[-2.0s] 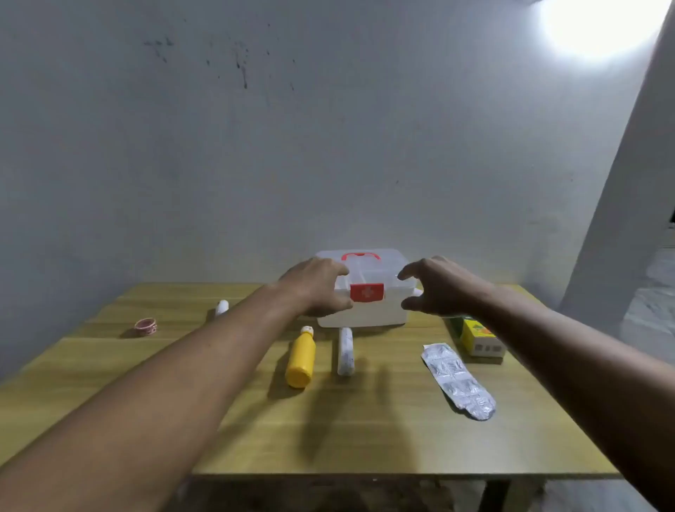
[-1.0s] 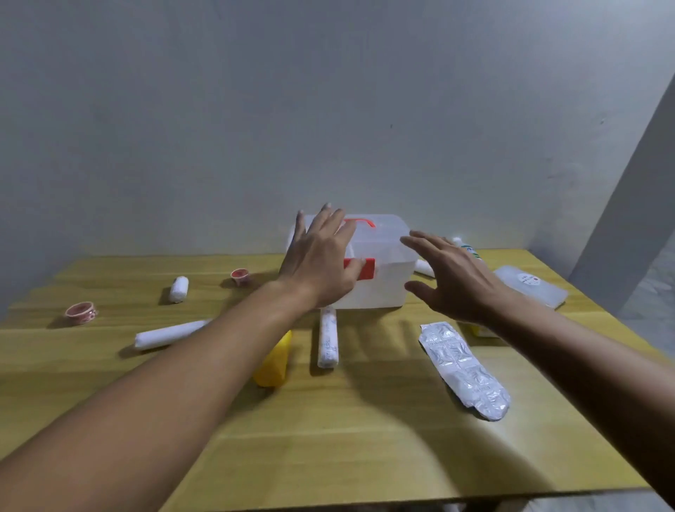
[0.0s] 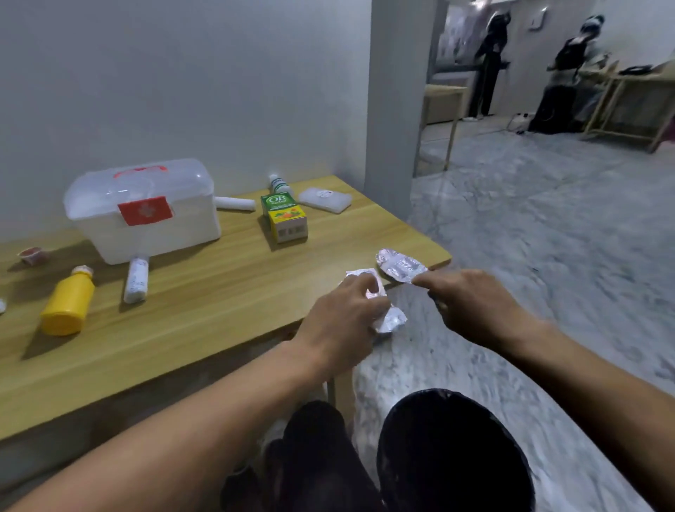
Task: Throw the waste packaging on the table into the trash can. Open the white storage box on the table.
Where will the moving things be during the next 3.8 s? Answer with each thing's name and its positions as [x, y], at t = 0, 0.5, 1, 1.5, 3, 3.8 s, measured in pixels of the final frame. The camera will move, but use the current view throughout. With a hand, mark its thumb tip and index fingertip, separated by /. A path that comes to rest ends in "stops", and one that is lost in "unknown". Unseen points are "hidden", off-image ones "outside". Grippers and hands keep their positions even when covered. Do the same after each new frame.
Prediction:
long silver blister pack: [377, 301] [462, 403] [435, 494] [435, 494] hidden hidden
small silver and green foil pack: [400, 265] [496, 421] [457, 489] [457, 489] hidden hidden
left hand: [370, 319]/[378, 313] [445, 410]/[447, 420] [455, 414]/[441, 391] [418, 329]/[403, 308] [119, 197]/[101, 176] [101, 186]/[78, 164]
right hand: [448, 296]/[417, 285] [518, 430]/[499, 415] [487, 410]/[488, 392] [419, 306]/[412, 277] [178, 228]/[155, 200] [154, 189]/[154, 188]

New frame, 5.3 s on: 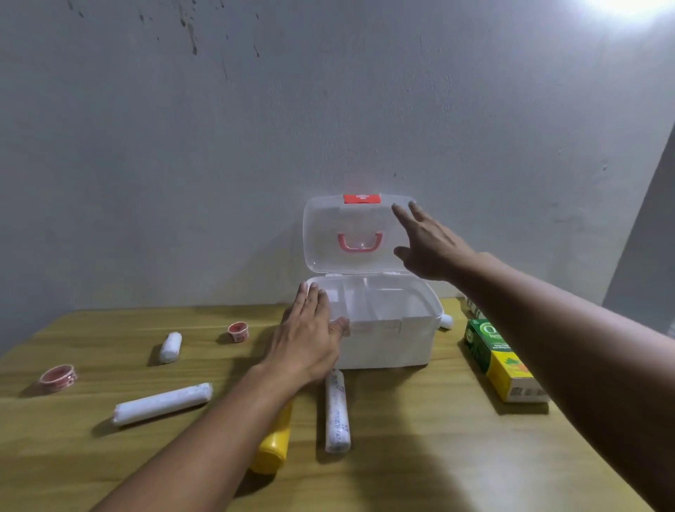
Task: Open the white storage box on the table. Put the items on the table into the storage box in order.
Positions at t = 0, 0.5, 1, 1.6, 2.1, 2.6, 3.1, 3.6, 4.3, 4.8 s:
green and yellow medicine carton: [504, 362] [506, 360] [449, 276] [392, 305] [393, 312] [393, 312] [393, 312] [393, 312] [393, 312] hidden
flat translucent plastic case: [554, 340] [554, 340] [554, 340] hidden hidden [545, 335] [482, 269] [388, 297] hidden hidden
white bottle with green label: [472, 308] [472, 308] [472, 308] [472, 308] [472, 308] [472, 308] [472, 308] [472, 308] [472, 308] [503, 336]
left hand: [343, 313]/[321, 284] [399, 321]/[391, 304] [356, 297]/[341, 297] [354, 304]/[332, 299] [352, 304]/[335, 295] [448, 322]/[436, 311] [374, 289]/[360, 294] [353, 301]/[327, 294] [388, 293]/[370, 272] [442, 305]/[430, 303]
right hand: [397, 250]/[396, 205] [507, 388]/[535, 371] [471, 286]/[471, 263] [400, 309]/[393, 294] [404, 295]/[403, 272] [566, 362]/[570, 343] [522, 280]/[502, 258] [404, 296]/[397, 283] [457, 275]/[449, 272] [491, 313]/[513, 317]

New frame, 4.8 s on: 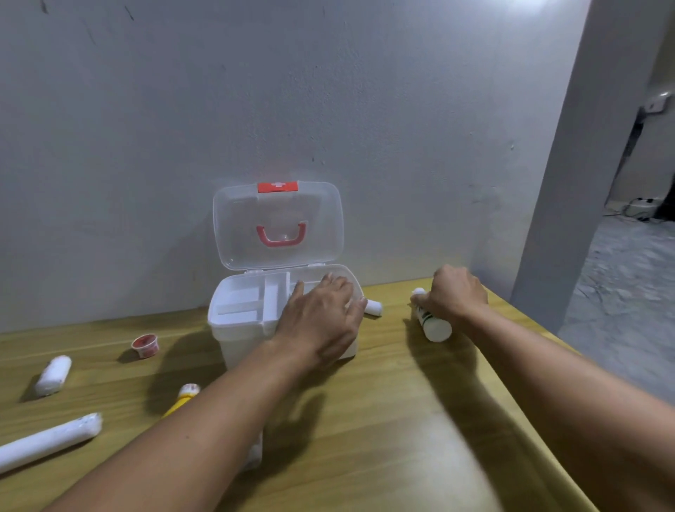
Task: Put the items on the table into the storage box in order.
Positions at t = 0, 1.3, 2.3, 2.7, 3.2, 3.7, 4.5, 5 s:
white bottle with green label: [430, 318] [305, 295] stops
yellow bottle with white cap: [181, 402] [181, 402] [181, 402] [181, 402] [181, 402] [181, 402] [262, 452] [357, 281]
long bandage roll in printed wrapper: [255, 452] [255, 452] [255, 452] [255, 452] [310, 430] [389, 391] [391, 385] [391, 385]
left hand: [361, 294]/[353, 292] [273, 304]/[265, 303] [265, 317]/[261, 323] [256, 319]/[251, 331] [242, 324]/[242, 314] [268, 305]/[260, 325] [233, 306]/[211, 328] [265, 303]/[259, 317]
right hand: [417, 296]/[437, 298] [297, 296]/[303, 272] [366, 268]/[355, 262] [365, 351]/[362, 359] [283, 401]/[294, 398] [360, 366]/[368, 353] [217, 431]/[259, 416] [345, 271]/[361, 252]

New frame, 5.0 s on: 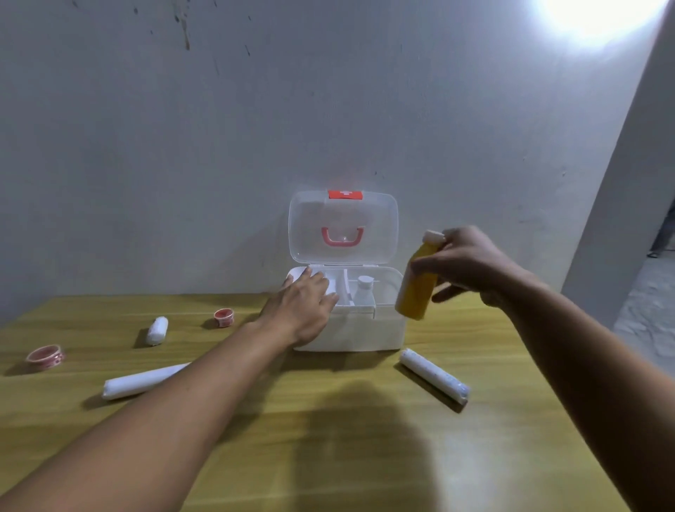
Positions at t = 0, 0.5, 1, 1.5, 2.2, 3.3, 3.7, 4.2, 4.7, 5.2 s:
yellow bottle with white cap: [419, 278] [389, 289] stops
long bandage roll in printed wrapper: [435, 376] [435, 376] [435, 376] [435, 376] [420, 287] [395, 296] [387, 299] stops
long white wrapped bandage roll: hidden hidden hidden [433, 348] [436, 267] hidden hidden [403, 298] stops
left hand: [331, 292]/[324, 303] [337, 297]/[332, 290] [336, 298]/[331, 299] [336, 297]/[331, 287] [305, 335]/[301, 290] [300, 340]/[298, 288] [301, 342]/[298, 289] [302, 342]/[299, 289] [263, 350]/[260, 310] [152, 372]/[161, 368]
right hand: [408, 269]/[421, 255] [380, 292]/[386, 274] [410, 299]/[402, 296] [421, 344]/[431, 336] [408, 258]/[427, 229] [374, 317]/[387, 278] [380, 325]/[397, 276] [362, 229]/[369, 207] [330, 323]/[331, 304] [348, 360]/[345, 311]

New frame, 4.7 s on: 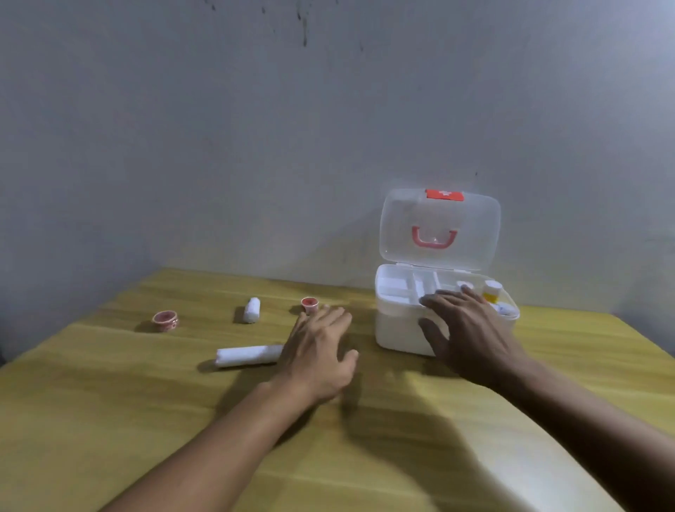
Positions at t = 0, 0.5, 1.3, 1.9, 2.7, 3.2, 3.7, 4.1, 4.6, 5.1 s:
long white bandage roll: [256, 355] [244, 347] [335, 271] [419, 274] [427, 290] stops
short white gauze roll: [252, 309] [252, 309] [338, 256] hidden hidden hidden hidden hidden hidden hidden
small red and white tape roll: [310, 304] [310, 304] hidden hidden hidden hidden [220, 322] [177, 322] [294, 291] [409, 278]
wide red and white tape roll: [164, 320] [164, 320] [164, 320] [164, 320] [164, 320] [164, 320] [164, 320] [177, 324] [290, 292] hidden
left hand: [356, 345]/[352, 305] [250, 349]/[256, 347] [350, 275]/[354, 266] [431, 271]/[416, 275] [341, 293]/[338, 283] [310, 313]/[318, 300] [232, 330]/[225, 325] [193, 334]/[184, 327] [310, 302]/[306, 292] [418, 285]/[409, 276]
right hand: [425, 327]/[426, 307] [438, 367]/[438, 316] [438, 370]/[435, 316] [462, 362]/[461, 320] [417, 358]/[418, 305] [412, 361]/[411, 312] [365, 353]/[364, 301] [367, 359]/[366, 313] [395, 357]/[394, 307] [443, 373]/[440, 316]

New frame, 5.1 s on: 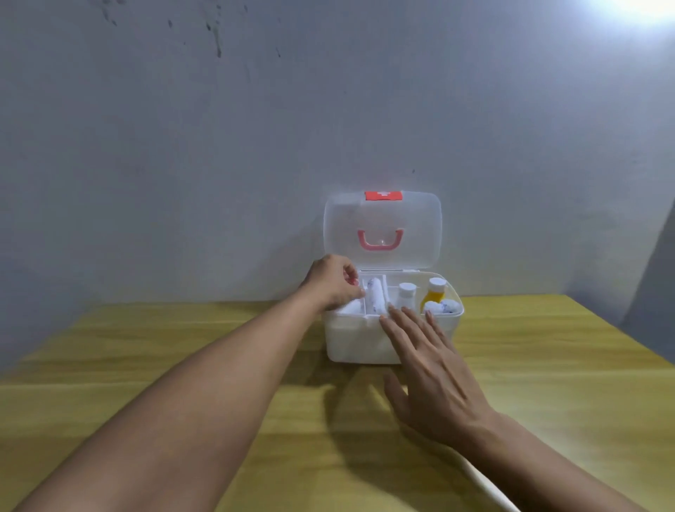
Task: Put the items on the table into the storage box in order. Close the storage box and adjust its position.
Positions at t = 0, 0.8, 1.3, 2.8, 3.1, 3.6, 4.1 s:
translucent white storage box with red latch: [390, 315] [390, 315] [390, 315] [383, 312] [388, 314] [391, 321] [393, 330]
left hand: [366, 290]/[358, 281] [352, 283]/[356, 300] [366, 292]/[354, 280] [347, 273]/[338, 242] [383, 323]/[352, 260] [383, 342]/[356, 279] [391, 353]/[355, 301]
right hand: [395, 381]/[387, 321] [393, 386]/[387, 347] [394, 388]/[388, 351] [399, 326]/[404, 282] [402, 330]/[415, 262] [416, 347]/[417, 270] [411, 357]/[419, 280]

